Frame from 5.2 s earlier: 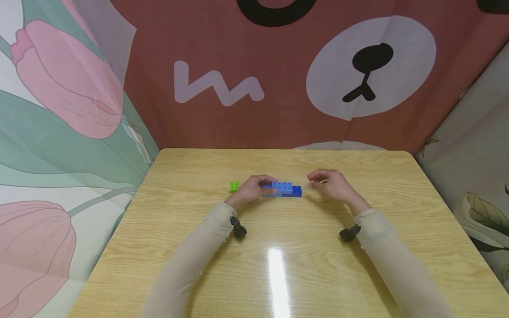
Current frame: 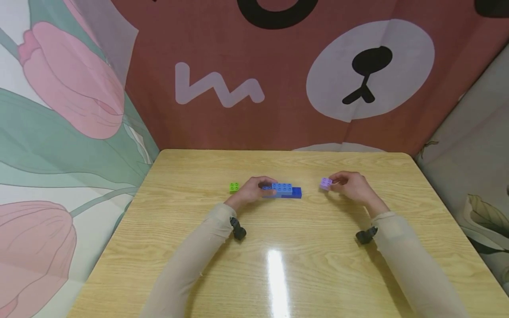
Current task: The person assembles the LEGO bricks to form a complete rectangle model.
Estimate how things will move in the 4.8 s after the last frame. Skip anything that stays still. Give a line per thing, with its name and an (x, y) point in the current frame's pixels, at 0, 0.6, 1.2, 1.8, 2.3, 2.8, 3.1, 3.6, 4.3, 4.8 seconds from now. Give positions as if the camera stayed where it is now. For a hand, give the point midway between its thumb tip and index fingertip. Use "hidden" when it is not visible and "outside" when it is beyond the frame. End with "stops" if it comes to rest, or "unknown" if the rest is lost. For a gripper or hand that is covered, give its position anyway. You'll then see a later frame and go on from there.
small purple LEGO brick: (326, 184) (320, 184) (314, 184) (306, 185) (301, 186) (298, 188) stops
right hand: (332, 182) (326, 183) (320, 184) (312, 184) (307, 186) (305, 188) (304, 188) (302, 188) stops

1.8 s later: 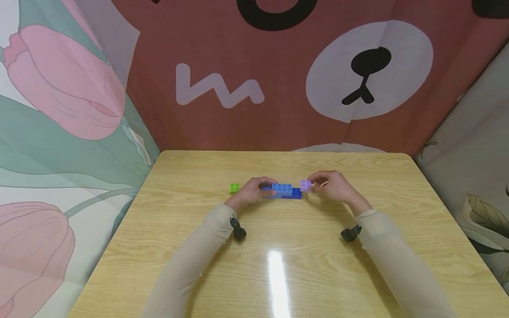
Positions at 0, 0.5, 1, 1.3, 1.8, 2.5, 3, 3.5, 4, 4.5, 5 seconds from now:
small purple LEGO brick: (306, 185) (301, 186) (298, 188) stops
right hand: (312, 185) (307, 187) (305, 188) (304, 188) (302, 188) (300, 189) stops

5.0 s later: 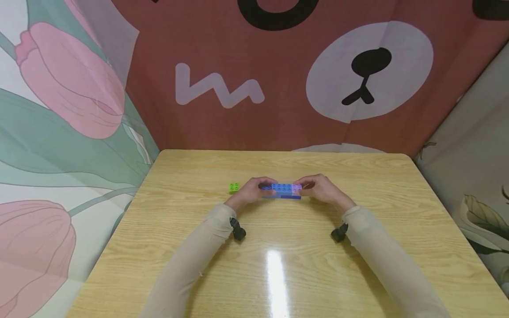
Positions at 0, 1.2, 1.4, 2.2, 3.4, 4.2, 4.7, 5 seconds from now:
left hand: (280, 188) (278, 188) (275, 187) (265, 183) (247, 178) (236, 180) (236, 184) (237, 186)

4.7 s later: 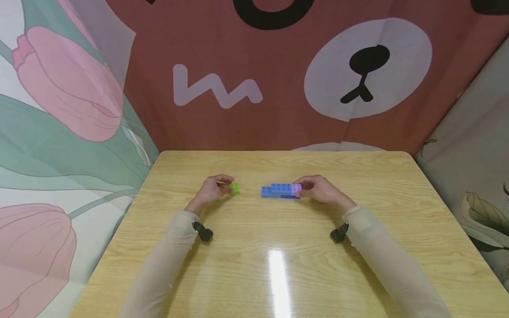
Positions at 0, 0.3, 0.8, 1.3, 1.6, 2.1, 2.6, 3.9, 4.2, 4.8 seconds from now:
small lime green LEGO brick: (235, 188) (235, 188) (235, 188) (235, 189) (235, 188) (239, 187) (249, 186) (264, 187) stops
left hand: (236, 185) (236, 187) (237, 188) (237, 188) (237, 188) (241, 187) (250, 185) (267, 187) stops

